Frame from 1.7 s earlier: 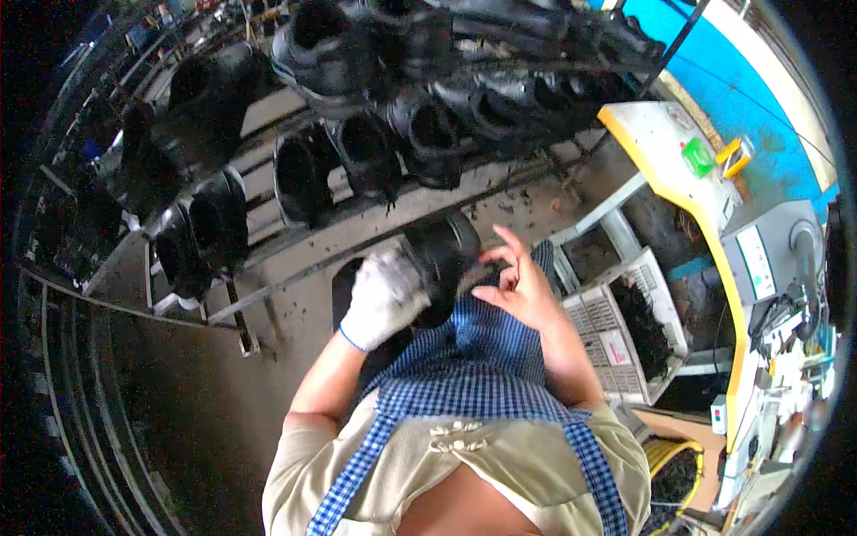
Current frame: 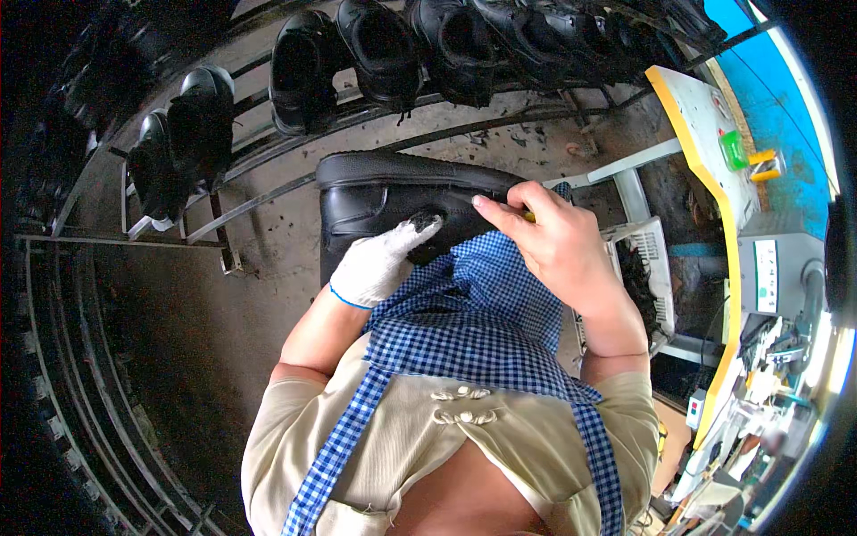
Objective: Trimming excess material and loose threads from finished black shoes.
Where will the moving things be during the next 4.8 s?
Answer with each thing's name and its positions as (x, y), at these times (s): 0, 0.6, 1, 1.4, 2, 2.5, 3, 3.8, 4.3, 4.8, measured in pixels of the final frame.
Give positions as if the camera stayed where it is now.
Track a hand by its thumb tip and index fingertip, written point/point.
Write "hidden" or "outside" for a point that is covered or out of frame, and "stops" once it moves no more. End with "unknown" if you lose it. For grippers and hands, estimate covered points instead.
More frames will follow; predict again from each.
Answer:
black lace-up shoe: (408, 201) (407, 200) (405, 199) (408, 197) (413, 202) (420, 201) (412, 204) (421, 208) (421, 209) (448, 205)
small trimming knife: (506, 208) (496, 199) (489, 195) (492, 193) (499, 200) (537, 188) (476, 221) (554, 178) (516, 213) (590, 221)
left hand: (405, 260)/(437, 223) (435, 243)/(450, 220) (441, 228)/(458, 203) (436, 238)/(450, 210) (405, 265)/(439, 225) (407, 259)/(430, 219) (431, 256)/(453, 228) (418, 261)/(449, 231) (432, 257)/(442, 219) (413, 224)/(423, 198)
right hand: (516, 227)/(484, 204) (515, 222)/(485, 202) (512, 218)/(482, 198) (515, 213)/(484, 194) (522, 220)/(489, 200) (539, 209)/(545, 179) (489, 216)/(481, 188) (525, 167)/(532, 164) (516, 227)/(516, 190) (536, 234)/(575, 172)

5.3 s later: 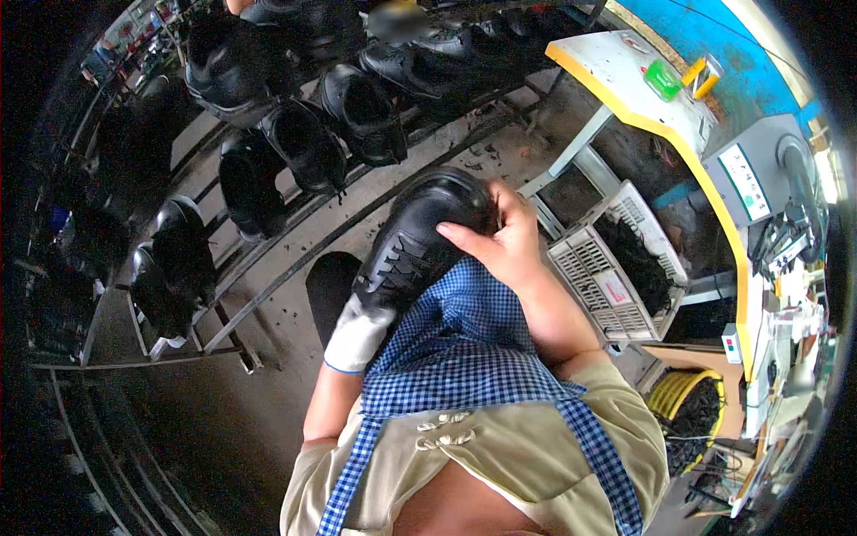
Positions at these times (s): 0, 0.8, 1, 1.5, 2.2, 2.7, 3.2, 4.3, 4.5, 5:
black lace-up shoe: (423, 239) (422, 101) outside hidden hidden hidden hidden hidden hidden hidden
black lace-up shoe: hidden hidden hidden hidden hidden (294, 137) (345, 267) (371, 273) (381, 244) (402, 222)
left hand: (369, 296)/(395, 270) (385, 273)/(401, 206) (386, 296)/(397, 257) (380, 299)/(391, 274) (379, 295)/(386, 274) (267, 303)/(301, 230) (306, 255)/(268, 210) (257, 261)/(279, 231) (304, 273)/(320, 248) (313, 277)/(336, 266)
right hand: (448, 229)/(464, 188) (460, 224)/(492, 181) (508, 111)/(607, 69) unknown

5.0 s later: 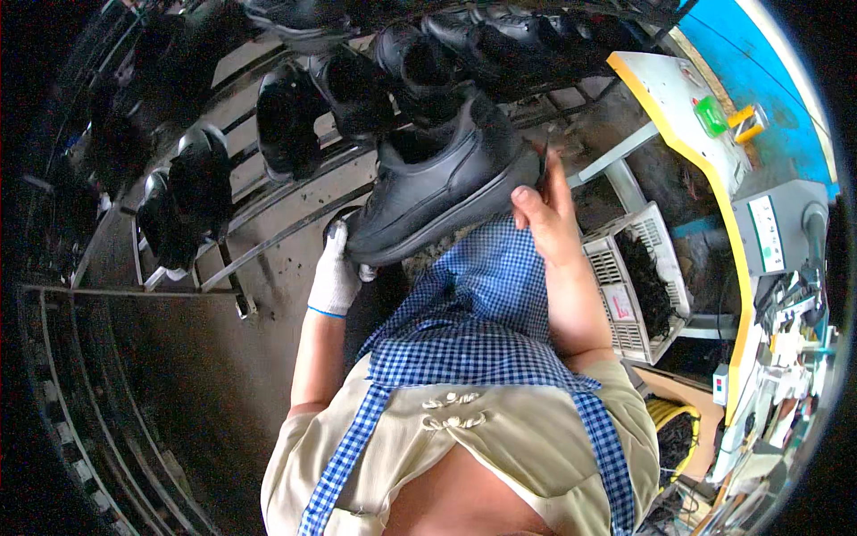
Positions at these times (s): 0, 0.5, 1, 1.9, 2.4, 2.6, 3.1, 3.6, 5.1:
black lace-up shoe: (445, 185) (446, 206) (419, 212) (422, 210) (452, 230) (429, 208) (383, 200) (374, 203) (413, 213)
small trimming knife: hidden hidden (472, 214) hidden hidden (503, 207) (443, 198) (437, 196) (495, 208)
left hand: (340, 222)/(364, 216) (385, 230)/(371, 194) (437, 240)/(447, 217) (451, 265)/(455, 232) (416, 212)/(440, 204) (422, 241)/(417, 218) (418, 237)/(411, 207) (422, 238)/(407, 204) (431, 257)/(433, 228)
right hand: (510, 193)/(521, 151) (459, 239)/(490, 158) (463, 235)/(462, 196) (468, 259)/(468, 188) (491, 231)/(488, 179) (504, 219)/(495, 185) (467, 241)/(450, 207) (461, 240)/(446, 209) (469, 223)/(473, 171)

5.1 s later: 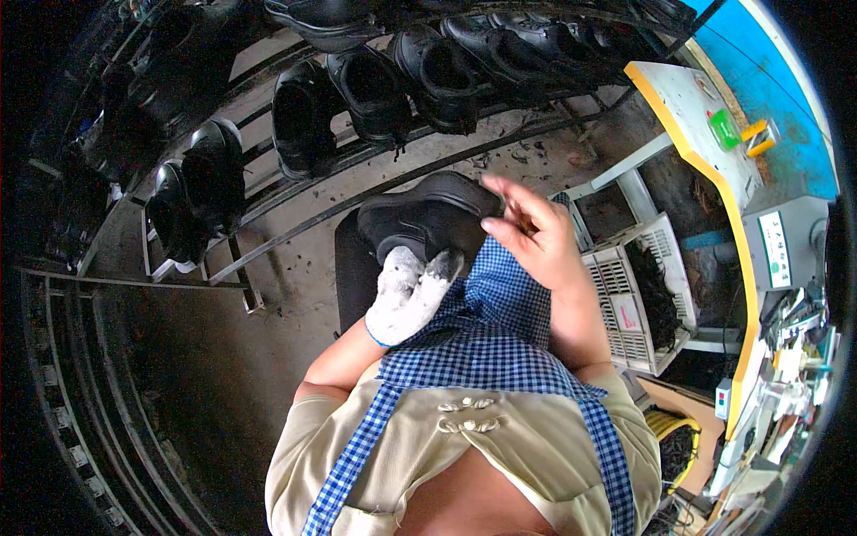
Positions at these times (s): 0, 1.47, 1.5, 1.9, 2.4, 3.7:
small trimming knife: (512, 217) hidden hidden hidden hidden (562, 231)
left hand: (445, 263)/(448, 234) (400, 274)/(410, 248) (401, 273)/(411, 248) (386, 275)/(398, 250) (390, 280)/(400, 247) (380, 236)/(306, 160)

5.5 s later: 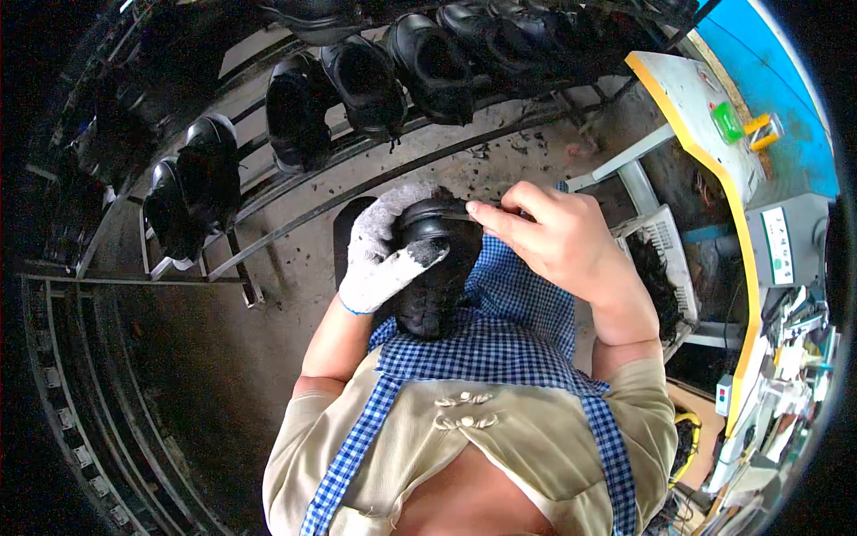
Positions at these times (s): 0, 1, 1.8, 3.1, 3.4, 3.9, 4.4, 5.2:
black lace-up shoe: (437, 265) (426, 267) (400, 231) (453, 212) (454, 217) (465, 229) (455, 200) (466, 200)
small trimming knife: (493, 210) (486, 217) hidden (507, 232) (512, 239) (527, 228) (514, 218) (550, 230)
left hand: (440, 253)/(429, 196) (430, 250)/(417, 195) (282, 194)/(310, 175) (467, 250)/(473, 221) (464, 253)/(470, 225) (449, 235)/(456, 226) (471, 245)/(474, 226) (454, 227)/(468, 207)
right hand: (502, 231)/(482, 212) (513, 236)/(472, 219) (479, 304)/(498, 224) (488, 242)/(491, 210) (485, 232)/(496, 221) (501, 219)/(512, 214) (507, 215)/(521, 202) (533, 230)/(533, 222)

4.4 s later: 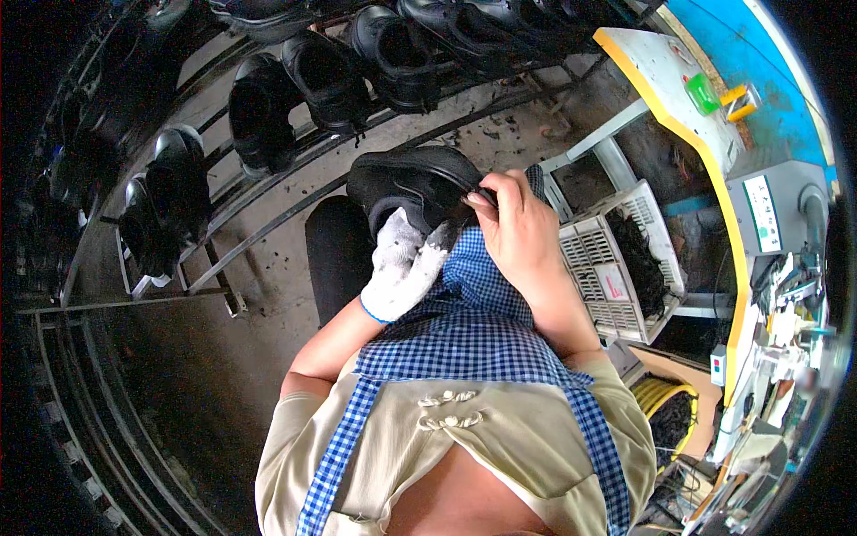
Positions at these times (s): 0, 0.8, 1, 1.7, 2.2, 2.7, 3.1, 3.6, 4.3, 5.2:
black lace-up shoe: (418, 188) (429, 189) (440, 195) (424, 196) (447, 185) (426, 203) (454, 218) (393, 148) (416, 173) (379, 210)
small trimming knife: (485, 202) (523, 211) (515, 186) hidden hidden hidden hidden (552, 121) (512, 149) (479, 215)
left hand: (442, 234)/(444, 214) (422, 216)/(435, 195) (434, 220)/(446, 205) (466, 281)/(471, 250) (380, 252)/(374, 208) (352, 219)/(318, 163) (359, 301)/(357, 221) (311, 274)/(284, 176) (386, 269)/(365, 178) (376, 225)/(328, 139)
right hand: (478, 199)/(490, 185) (505, 212)/(505, 204) (493, 198)/(506, 169) (487, 242)/(476, 191) (538, 222)/(510, 198) (528, 207)/(495, 201) (549, 168)/(508, 149) (516, 130)/(487, 73) (441, 193)/(491, 77) (404, 239)/(400, 128)

